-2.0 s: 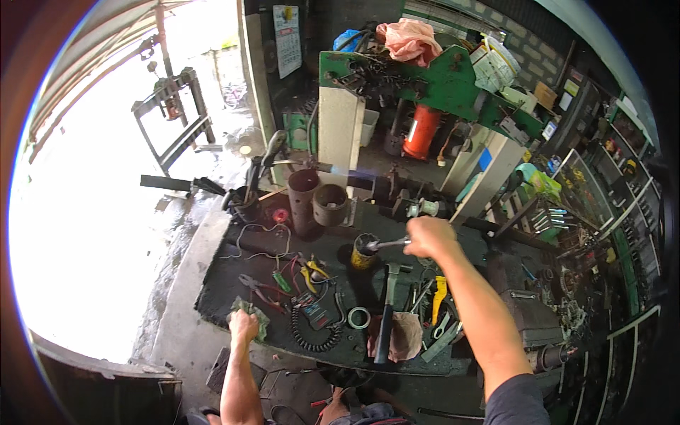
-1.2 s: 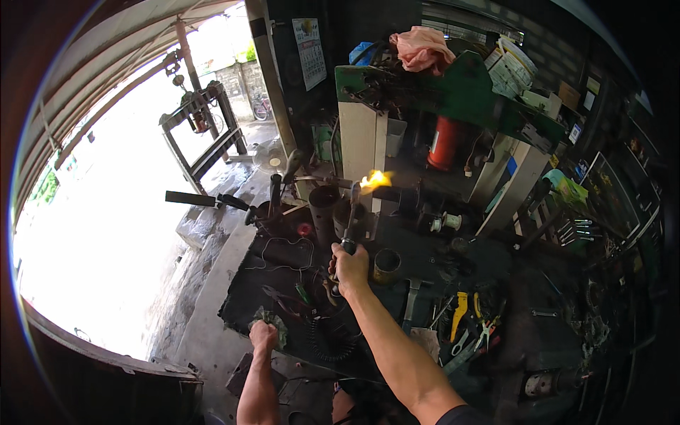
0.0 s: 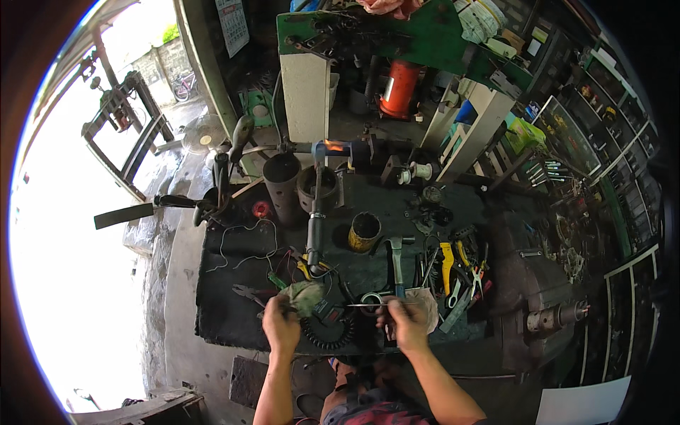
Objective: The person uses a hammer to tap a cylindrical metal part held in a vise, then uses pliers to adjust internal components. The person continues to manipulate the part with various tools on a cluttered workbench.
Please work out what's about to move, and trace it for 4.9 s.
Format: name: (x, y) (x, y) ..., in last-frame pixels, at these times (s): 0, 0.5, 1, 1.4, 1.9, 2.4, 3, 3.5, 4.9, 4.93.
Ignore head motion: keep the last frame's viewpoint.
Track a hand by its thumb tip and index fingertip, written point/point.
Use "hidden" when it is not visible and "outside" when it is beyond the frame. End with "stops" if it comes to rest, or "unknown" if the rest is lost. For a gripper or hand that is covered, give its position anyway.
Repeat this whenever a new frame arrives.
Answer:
crumpled greenish rag: (303, 296) (262, 302) stops
thin metal rod: (374, 305) (398, 220) (390, 216) (390, 216) (417, 240) (588, 357) (581, 322) (580, 326) (574, 342) (574, 342)
left hand: (289, 313)/(285, 300) (276, 340)/(269, 322) (285, 358)/(276, 344) (276, 359)/(268, 346) (280, 351)/(273, 339) (373, 330)/(372, 311) (540, 331)/(551, 316) (538, 329)/(545, 315) stops
right hand: (392, 300)/(382, 299) (400, 221)/(396, 218) (388, 216)/(386, 213) (386, 215)/(383, 214) (441, 240)/(430, 240) (599, 360)/(592, 353) (590, 322)/(584, 320) (586, 329)/(581, 324) (575, 353)/(574, 347) (576, 353)/(575, 347)

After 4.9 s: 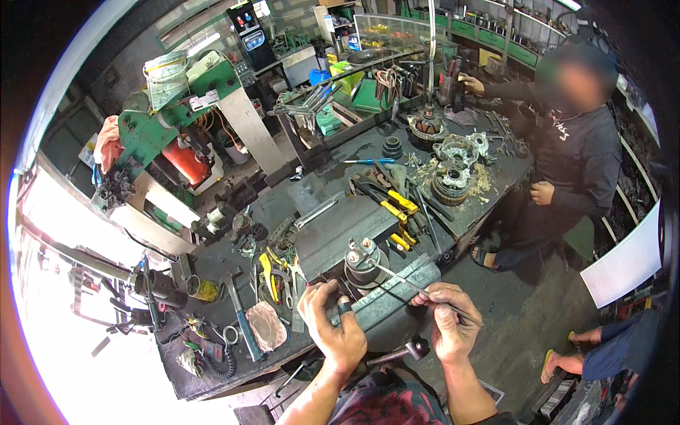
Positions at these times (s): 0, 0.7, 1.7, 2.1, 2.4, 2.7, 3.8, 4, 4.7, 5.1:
thin metal rod: (423, 291) (313, 325) (198, 265) (202, 263) (202, 262) (201, 262) (197, 313) (327, 285) (412, 195) (403, 197)
left hand: (343, 303)/(333, 283) (314, 315)/(297, 297) outside (293, 424)/(294, 424) (289, 417)/(291, 417) (287, 420)/(289, 419) (295, 408)/(299, 411) (298, 393)/(303, 394) (320, 415)/(324, 414) (323, 402)/(328, 402)
right hand: (440, 307)/(433, 297) (345, 334)/(336, 321) (195, 267)/(198, 265) (202, 260)/(202, 260) (199, 263)/(201, 262) (199, 264)/(202, 262) (209, 307)/(209, 297) (349, 292)/(345, 264) (420, 173)/(421, 184) (404, 172)/(412, 187)

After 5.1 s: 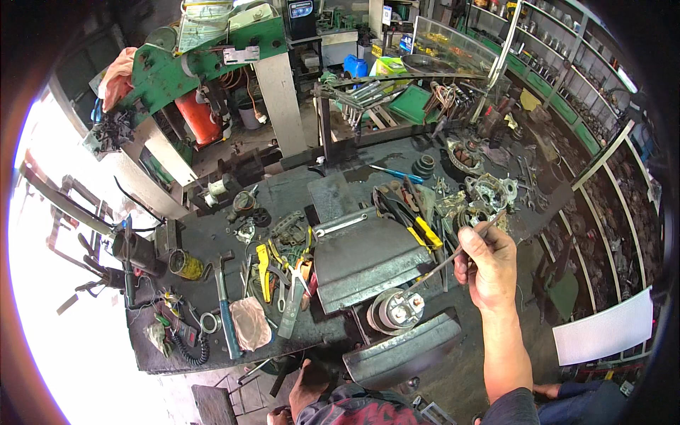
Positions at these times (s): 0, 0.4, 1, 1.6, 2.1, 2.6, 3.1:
thin metal rod: (455, 254) (459, 260) (461, 261) (462, 261) (466, 264) (465, 262) (464, 268)
right hand: (467, 229)/(466, 245) (476, 226)/(477, 247) (477, 234)/(475, 246) (476, 239)/(470, 248) (485, 244)/(475, 251) (480, 247)/(473, 250) (480, 253)/(472, 256)

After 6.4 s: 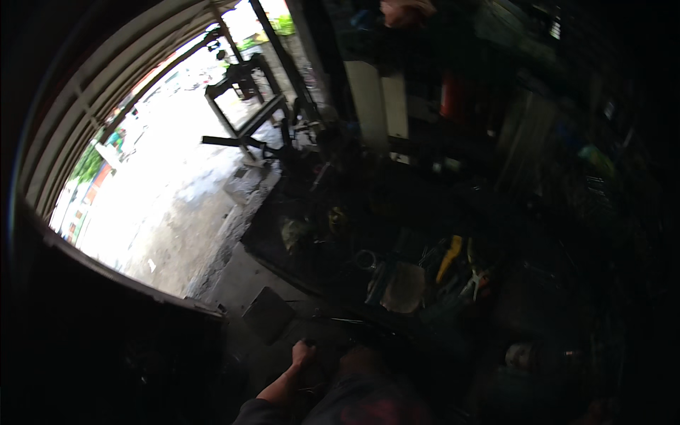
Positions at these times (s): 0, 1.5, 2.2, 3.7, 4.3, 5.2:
yellow-handled long-nose pliers: (470, 252) (470, 252) (470, 252) (470, 252) (479, 240) (356, 307)
left hand: (313, 347)/(312, 343) (271, 296)/(269, 293) (327, 226)/(328, 216) (332, 275)/(339, 272) (323, 294)/(326, 292) (370, 292)/(380, 300)

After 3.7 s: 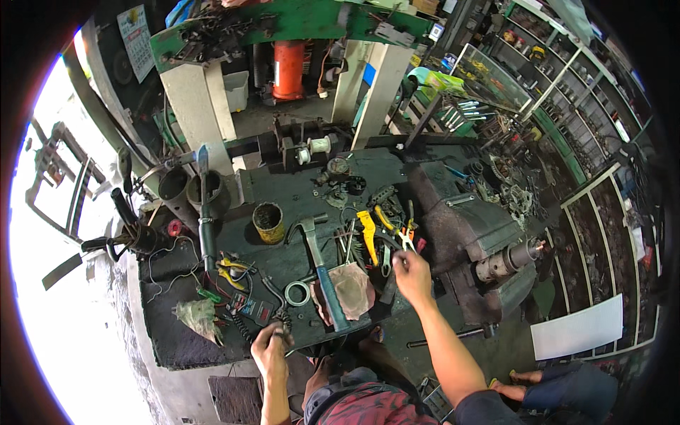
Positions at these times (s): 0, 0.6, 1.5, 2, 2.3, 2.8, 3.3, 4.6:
yellow-handled long-nose pliers: (386, 221) (385, 204) (344, 345) (384, 347) (429, 350) (454, 352) (459, 350) hidden
small silvery metal piece: hidden hidden hidden hidden (394, 325) (419, 336) (422, 336) hidden
left hand: (277, 332)/(280, 323) (289, 355)/(287, 351) (319, 315)/(332, 315) (361, 320)/(366, 314) (395, 331)/(394, 321) (420, 338)/(421, 332) (421, 346)/(426, 333) (426, 348)/(421, 336)
right hand: (395, 259)/(397, 257) (378, 211)/(391, 210) (336, 352)/(339, 342) (382, 367)/(385, 345) (422, 373)/(417, 369) (450, 366)/(451, 350) (456, 364)/(457, 350) (413, 360)/(410, 345)

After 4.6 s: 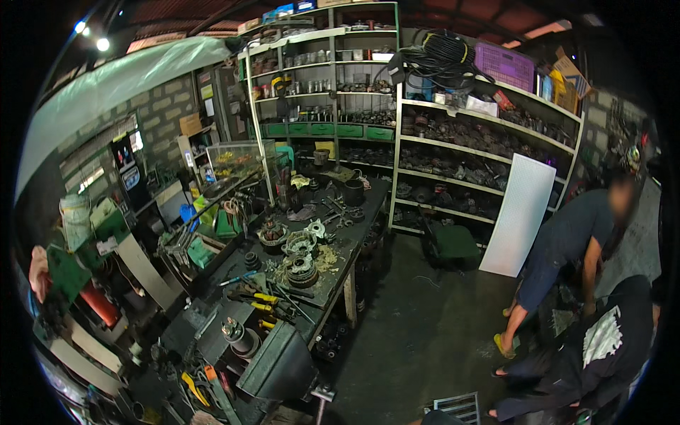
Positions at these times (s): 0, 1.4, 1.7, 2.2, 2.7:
yellow-handled long-nose pliers: hidden outside outside (398, 358) (421, 286)
small silvery metal piece: hidden outside (334, 414) (420, 327) (434, 262)
left hand: outside outside outside (404, 365)/(399, 362) (423, 292)/(421, 289)
right hand: outside outside/(286, 424) (337, 421)/(331, 410) (455, 333)/(458, 315) (449, 296)/(450, 282)

